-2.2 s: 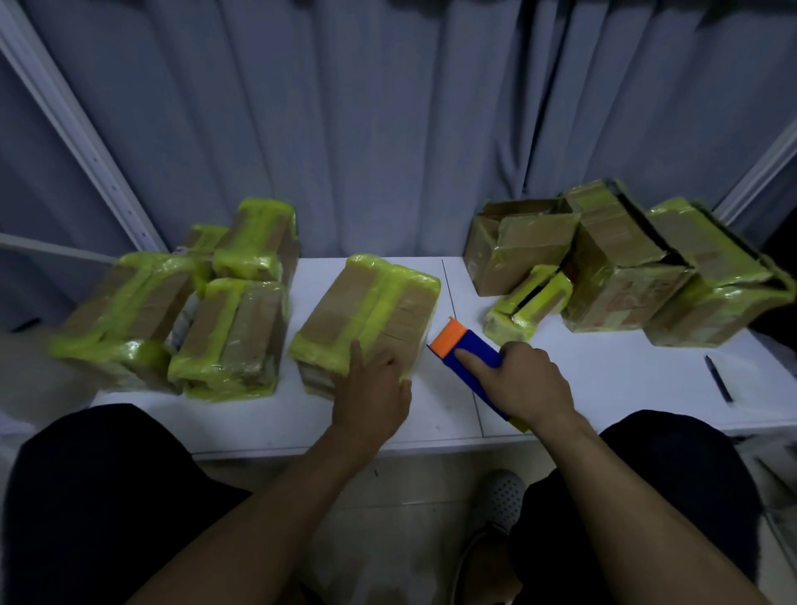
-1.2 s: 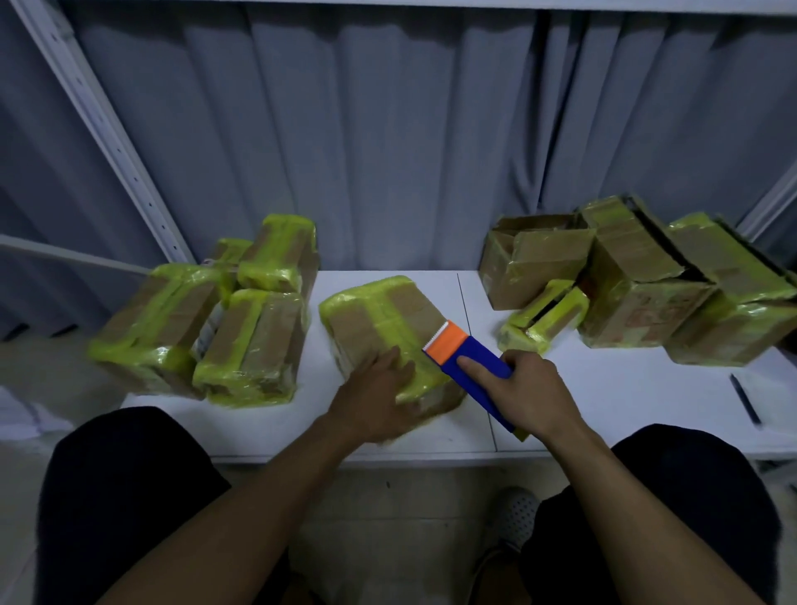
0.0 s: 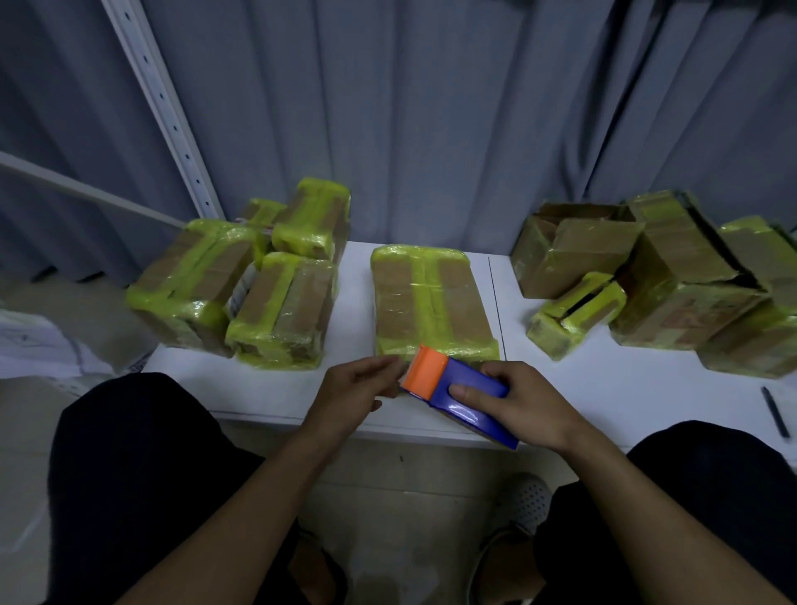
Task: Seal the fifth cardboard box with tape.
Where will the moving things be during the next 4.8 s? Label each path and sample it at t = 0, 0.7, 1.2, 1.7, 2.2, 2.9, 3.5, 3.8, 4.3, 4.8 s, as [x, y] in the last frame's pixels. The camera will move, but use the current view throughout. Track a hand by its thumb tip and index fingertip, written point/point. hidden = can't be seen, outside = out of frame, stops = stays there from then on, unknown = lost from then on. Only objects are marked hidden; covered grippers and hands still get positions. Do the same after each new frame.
blue and orange tape dispenser: [460, 393] [466, 388] [457, 380] [437, 361] [433, 359] [444, 363] [445, 367] [469, 375] [468, 383] [464, 383]
left hand: [398, 362]/[400, 357] [363, 352]/[365, 351] [341, 346]/[341, 345] [352, 350]/[354, 351] [372, 348]/[364, 343] [396, 356]/[402, 327] [396, 372]/[399, 342] [387, 371]/[390, 346] [396, 383]/[411, 359] [397, 369]/[398, 355]
right hand: [454, 383]/[474, 401] [454, 375]/[483, 394] [431, 370]/[486, 383] [410, 359]/[464, 346] [407, 361]/[456, 340] [415, 361]/[467, 350] [418, 367]/[471, 359] [440, 375]/[496, 363] [439, 379]/[490, 357] [436, 381]/[492, 371]

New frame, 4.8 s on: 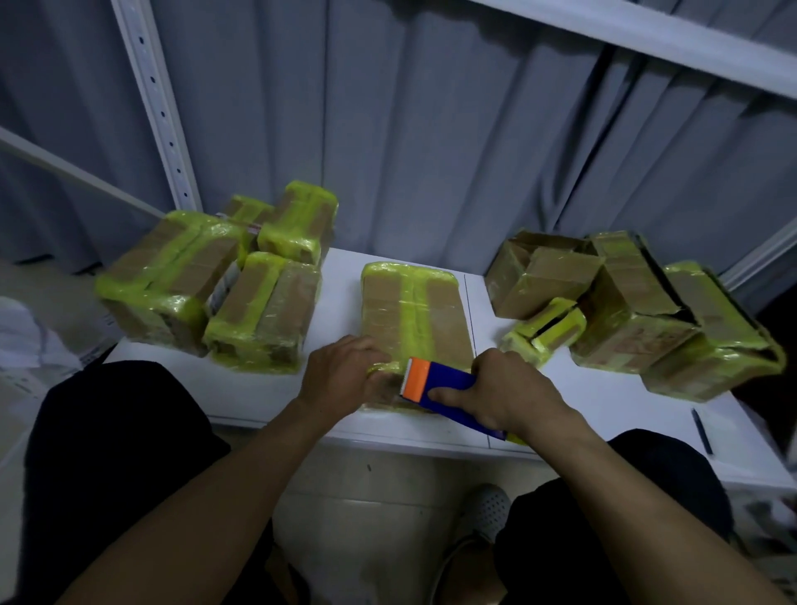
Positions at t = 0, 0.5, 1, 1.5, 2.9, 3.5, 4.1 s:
blue and orange tape dispenser: [453, 393] [484, 395] [485, 394] [478, 398] [500, 418] [503, 425] [518, 433]
medium cardboard box with yellow tape: [415, 334] [404, 335] [408, 332] [405, 332] [395, 333] [403, 334] [407, 328]
left hand: [384, 378]/[386, 364] [367, 375]/[391, 350] [414, 391]/[421, 363] [406, 379]/[414, 367] [400, 376]/[410, 368] [424, 389]/[426, 379] [422, 386]/[418, 375]
right hand: [428, 390]/[478, 384] [457, 390]/[507, 383] [454, 389]/[504, 383] [453, 394]/[498, 391] [475, 407]/[518, 419] [481, 413]/[518, 423] [497, 421]/[532, 435]

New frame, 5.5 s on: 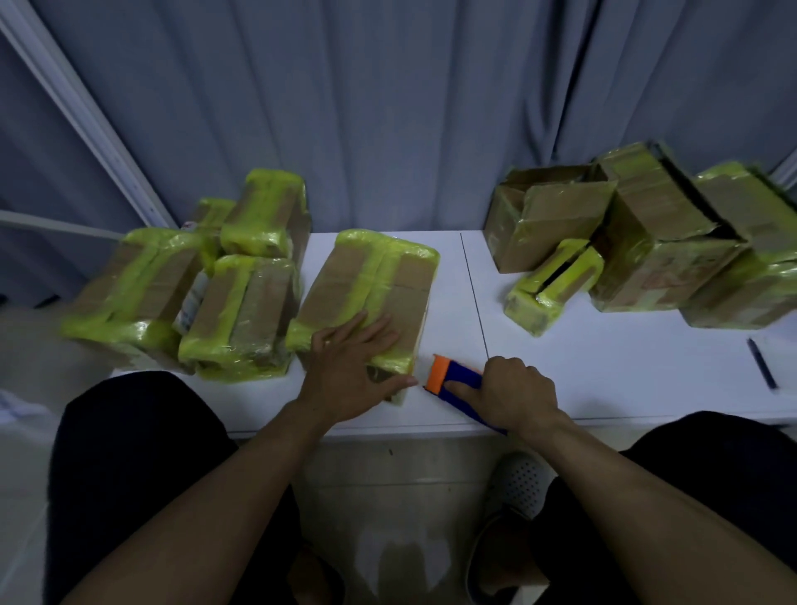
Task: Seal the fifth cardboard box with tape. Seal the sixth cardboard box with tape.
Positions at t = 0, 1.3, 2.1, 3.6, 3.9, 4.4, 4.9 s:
blue and orange tape dispenser: [468, 389] [397, 224] [514, 233] [473, 305] [461, 296] [460, 286] [465, 288]
medium cardboard box with yellow tape: [366, 312] [347, 241] [341, 222] stops
small cardboard box with yellow tape: [553, 286] [553, 286] [553, 286] [432, 361] [433, 359] stops
left hand: [415, 380]/[399, 329] [343, 283]/[355, 259] [437, 268]/[437, 238] [381, 376]/[415, 336] [385, 377]/[415, 336] [393, 380]/[400, 336] [394, 259]/[403, 267]
right hand: [446, 381]/[495, 390] [390, 220]/[410, 237] [508, 218]/[511, 250] [455, 286]/[475, 309] [444, 274]/[470, 299] [446, 266]/[464, 290] [460, 276]/[466, 291]

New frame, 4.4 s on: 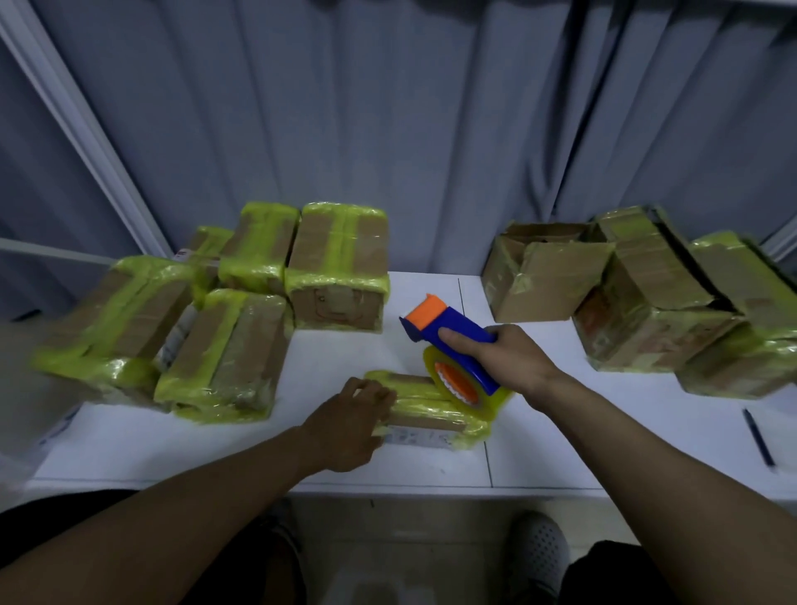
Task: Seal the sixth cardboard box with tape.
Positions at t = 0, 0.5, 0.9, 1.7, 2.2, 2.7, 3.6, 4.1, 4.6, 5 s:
blue and orange tape dispenser: [456, 348] [461, 354] [457, 358] [460, 370] [444, 385] [427, 389] [421, 397] [431, 390] [455, 390] [415, 387]
small cardboard box with yellow tape: [427, 410] [425, 411] [425, 411] [425, 411] [425, 411] [425, 411] [421, 412] [422, 410] [425, 410] [397, 403]
left hand: [379, 438]/[391, 389] [390, 318]/[398, 324] [389, 317]/[395, 321] [331, 328]/[331, 328] [344, 383]/[337, 386] [347, 391]/[334, 400] [373, 419]/[366, 381] [382, 429]/[377, 365] [380, 425]/[379, 364] [339, 415]/[358, 362]
right hand: [442, 329]/[460, 351] [457, 343]/[462, 355] [460, 359]/[458, 360] [450, 363]/[461, 371] [412, 371]/[456, 377] [391, 391]/[438, 372] [385, 393]/[435, 376] [417, 378]/[447, 383] [430, 380]/[463, 380] [385, 376]/[423, 378]

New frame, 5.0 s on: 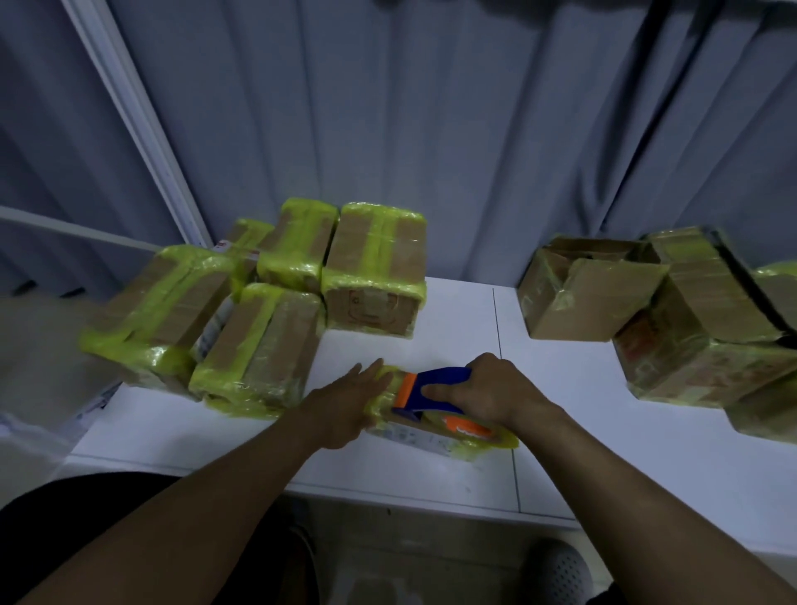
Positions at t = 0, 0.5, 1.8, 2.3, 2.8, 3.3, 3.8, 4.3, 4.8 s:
blue and orange tape dispenser: [450, 402] [452, 396] [468, 403] [482, 415] [458, 408] [495, 418] [485, 415] [524, 442] [505, 437]
small cardboard box with yellow tape: [426, 414] [425, 413] [413, 403] [402, 401] [381, 389] [388, 391] [383, 386] [391, 385] [391, 384]
left hand: [366, 420]/[389, 368] [367, 445]/[378, 395] [372, 452]/[390, 402] [366, 431]/[384, 391] [400, 417]/[402, 374] [403, 416]/[403, 384] [424, 441]/[420, 382] [425, 430]/[423, 382] [415, 449]/[433, 385]
right hand: [420, 388]/[458, 392] [429, 375]/[468, 391] [438, 380]/[476, 389] [449, 391]/[486, 396] [431, 385]/[469, 396] [469, 393]/[500, 405] [454, 397]/[488, 399] [493, 417]/[532, 434] [473, 417]/[511, 424]

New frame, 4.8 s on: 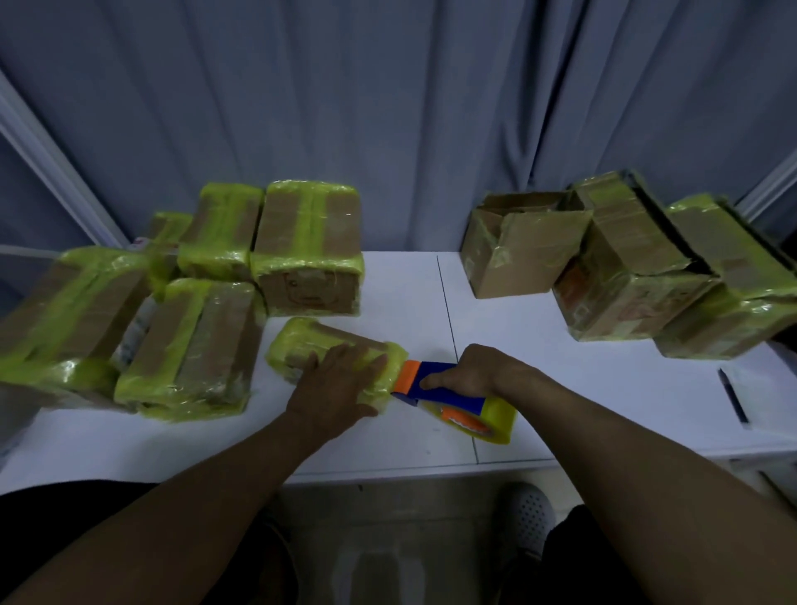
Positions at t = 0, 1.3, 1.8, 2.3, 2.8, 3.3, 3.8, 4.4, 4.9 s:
blue and orange tape dispenser: [452, 395] [497, 373] [484, 389] [483, 377] [492, 394] [470, 392] [446, 416] [429, 418] [435, 421]
small cardboard box with yellow tape: [336, 363] [371, 346] [369, 357] [370, 358] [353, 364] [376, 371] [370, 384] stops
left hand: [369, 422]/[379, 357] [384, 362]/[380, 303] [404, 381]/[399, 321] [399, 378]/[396, 320] [353, 419]/[396, 372] [380, 426]/[396, 392] [350, 367]/[359, 371] [358, 370]/[362, 372] [356, 375]/[364, 380]
right hand: [418, 381]/[457, 382] [472, 338]/[496, 360] [448, 366]/[488, 371] [449, 379]/[493, 357] [460, 368]/[506, 386] [446, 368]/[480, 392] [437, 399]/[467, 425] [432, 416]/[462, 436] [437, 419]/[471, 441]

